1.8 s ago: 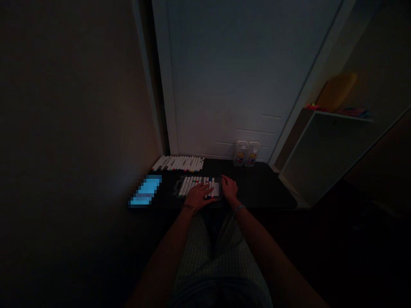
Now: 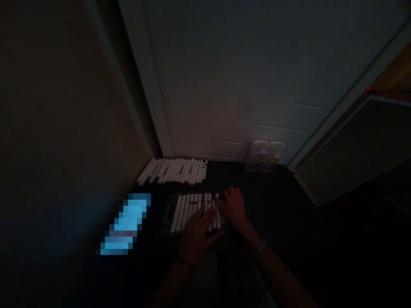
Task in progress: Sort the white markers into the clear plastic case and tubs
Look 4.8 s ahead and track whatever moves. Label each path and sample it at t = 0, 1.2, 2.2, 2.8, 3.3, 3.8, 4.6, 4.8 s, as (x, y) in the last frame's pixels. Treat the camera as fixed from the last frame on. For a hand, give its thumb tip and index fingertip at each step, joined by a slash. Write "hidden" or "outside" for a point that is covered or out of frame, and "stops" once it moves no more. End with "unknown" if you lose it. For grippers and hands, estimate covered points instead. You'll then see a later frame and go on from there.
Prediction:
white marker: hidden (214, 219) (230, 218) (229, 216) stops
left hand: (221, 233)/(218, 212) (213, 221)/(214, 217) (216, 221)/(216, 215) (212, 220)/(214, 212) stops
right hand: (218, 198)/(221, 197) (226, 222)/(218, 209) (249, 222)/(241, 214) stops

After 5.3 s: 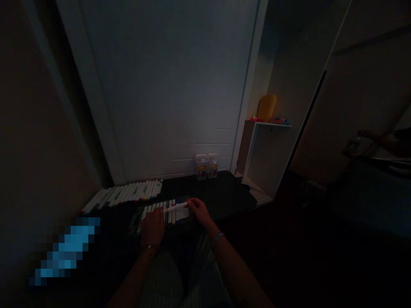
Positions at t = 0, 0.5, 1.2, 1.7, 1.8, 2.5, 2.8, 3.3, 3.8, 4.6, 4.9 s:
right hand: (190, 202)/(187, 202) (190, 202)/(187, 201) (190, 203)/(187, 202) (190, 203)/(188, 202) (190, 204)/(187, 203) (189, 205)/(186, 204) (189, 205)/(186, 204) (189, 205)/(186, 204) (189, 206)/(186, 205) (188, 207)/(186, 211) (188, 205)/(186, 206)

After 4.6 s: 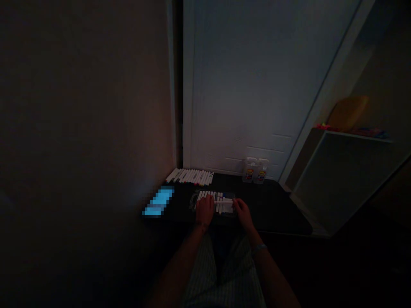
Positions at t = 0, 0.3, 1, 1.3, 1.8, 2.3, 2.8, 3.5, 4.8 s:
white marker: (223, 202) (225, 199) (226, 202) (226, 202) (226, 202) (225, 203) (225, 201) (224, 204) (237, 193)
right hand: (236, 205)/(233, 208) (237, 204)/(234, 204) (239, 203)/(235, 201) (239, 203)/(235, 201) (239, 203)/(235, 201) (239, 202)/(235, 201) (240, 202)/(236, 201) (237, 203)/(234, 204) (249, 195)/(247, 195)

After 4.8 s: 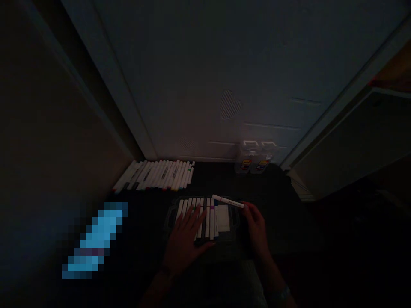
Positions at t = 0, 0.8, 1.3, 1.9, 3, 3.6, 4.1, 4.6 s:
white marker: (229, 202) (238, 181) (235, 186) (232, 188) (215, 192) stops
clear plastic case with markers: hidden (222, 210) (224, 209) (213, 218) stops
right hand: (247, 208)/(243, 204) (253, 187)/(250, 183) (252, 189)/(247, 185) (249, 190)/(245, 187) (233, 192)/(229, 189) (231, 195)/(227, 191) (231, 194)/(227, 191) (232, 192)/(229, 195)

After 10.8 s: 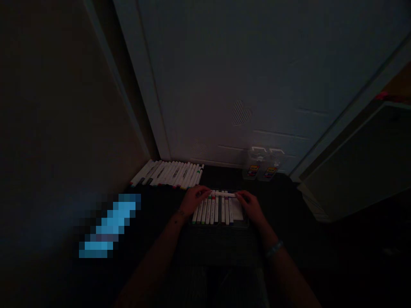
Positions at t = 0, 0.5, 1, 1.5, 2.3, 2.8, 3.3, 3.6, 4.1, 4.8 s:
white marker: (223, 194) (223, 194) (222, 194) (223, 196) (223, 195) (223, 196) (224, 197) (224, 197) (225, 195) (236, 201)
left hand: (210, 192)/(211, 192) (209, 191)/(211, 190) (211, 193)/(213, 192) (210, 192)/(209, 199) (212, 194)/(212, 195) (211, 193)/(211, 197) (211, 192)/(208, 200) (211, 192)/(210, 198) (220, 195)/(221, 193) (238, 203)/(240, 195)
right hand: (238, 196)/(235, 194) (236, 199)/(233, 195) (237, 198)/(233, 194) (237, 197)/(234, 196) (237, 198)/(234, 194) (237, 197)/(234, 196) (234, 201)/(232, 196) (234, 200)/(232, 196) (233, 201)/(230, 196) (230, 203)/(228, 199)

